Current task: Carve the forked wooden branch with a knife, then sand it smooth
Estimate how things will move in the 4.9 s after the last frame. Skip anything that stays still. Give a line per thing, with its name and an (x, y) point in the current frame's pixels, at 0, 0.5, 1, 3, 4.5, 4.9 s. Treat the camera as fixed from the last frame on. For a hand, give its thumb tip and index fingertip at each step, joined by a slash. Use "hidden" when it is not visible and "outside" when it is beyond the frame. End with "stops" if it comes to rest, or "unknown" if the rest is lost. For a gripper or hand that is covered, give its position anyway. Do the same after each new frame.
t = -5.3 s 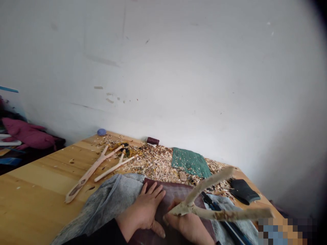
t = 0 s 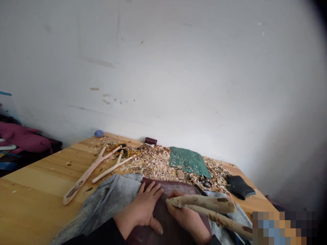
peeled forked wooden branch: hidden (183, 208) (184, 203) (183, 206) (185, 198) (186, 196)
left hand: (163, 236)/(164, 191) (163, 235)/(164, 191) (162, 236)/(164, 190) (145, 234)/(148, 201) (165, 240)/(168, 196) (165, 240)/(168, 193)

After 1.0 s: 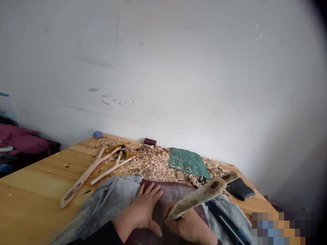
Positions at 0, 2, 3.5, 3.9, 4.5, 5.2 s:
peeled forked wooden branch: (184, 205) (183, 208) (185, 200) (186, 198) (192, 191) (179, 190)
left hand: (161, 240)/(163, 192) (144, 237)/(148, 203) (165, 243)/(168, 198) (165, 244)/(168, 195) (182, 220)/(169, 213) (165, 228)/(166, 194)
right hand: (171, 223)/(166, 222) (167, 226)/(167, 223) (173, 207)/(172, 208) (169, 201)/(170, 203) (184, 191)/(179, 206) unknown

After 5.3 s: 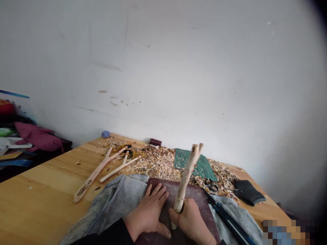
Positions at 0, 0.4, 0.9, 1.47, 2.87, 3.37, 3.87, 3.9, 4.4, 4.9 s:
peeled forked wooden branch: (182, 191) (186, 188) (185, 212) (189, 207) (184, 195) (178, 203) (182, 199) (182, 199) (185, 197) (185, 196)
right hand: (171, 211)/(177, 216) (175, 199)/(181, 207) (167, 213)/(166, 219) (172, 208)/(172, 209) (175, 196)/(176, 201) (175, 198)/(176, 200) unknown

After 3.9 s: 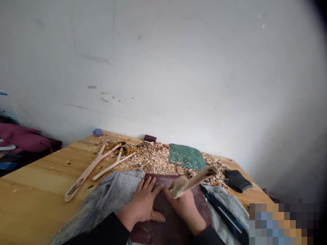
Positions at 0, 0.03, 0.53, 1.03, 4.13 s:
peeled forked wooden branch: (176, 191) (177, 191) (179, 189) (179, 188) (184, 199)

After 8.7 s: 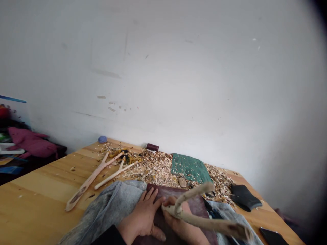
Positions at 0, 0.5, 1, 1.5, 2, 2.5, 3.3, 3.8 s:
peeled forked wooden branch: hidden (177, 207) (181, 205) (182, 203) (185, 200) (183, 201) (186, 201) (186, 203)

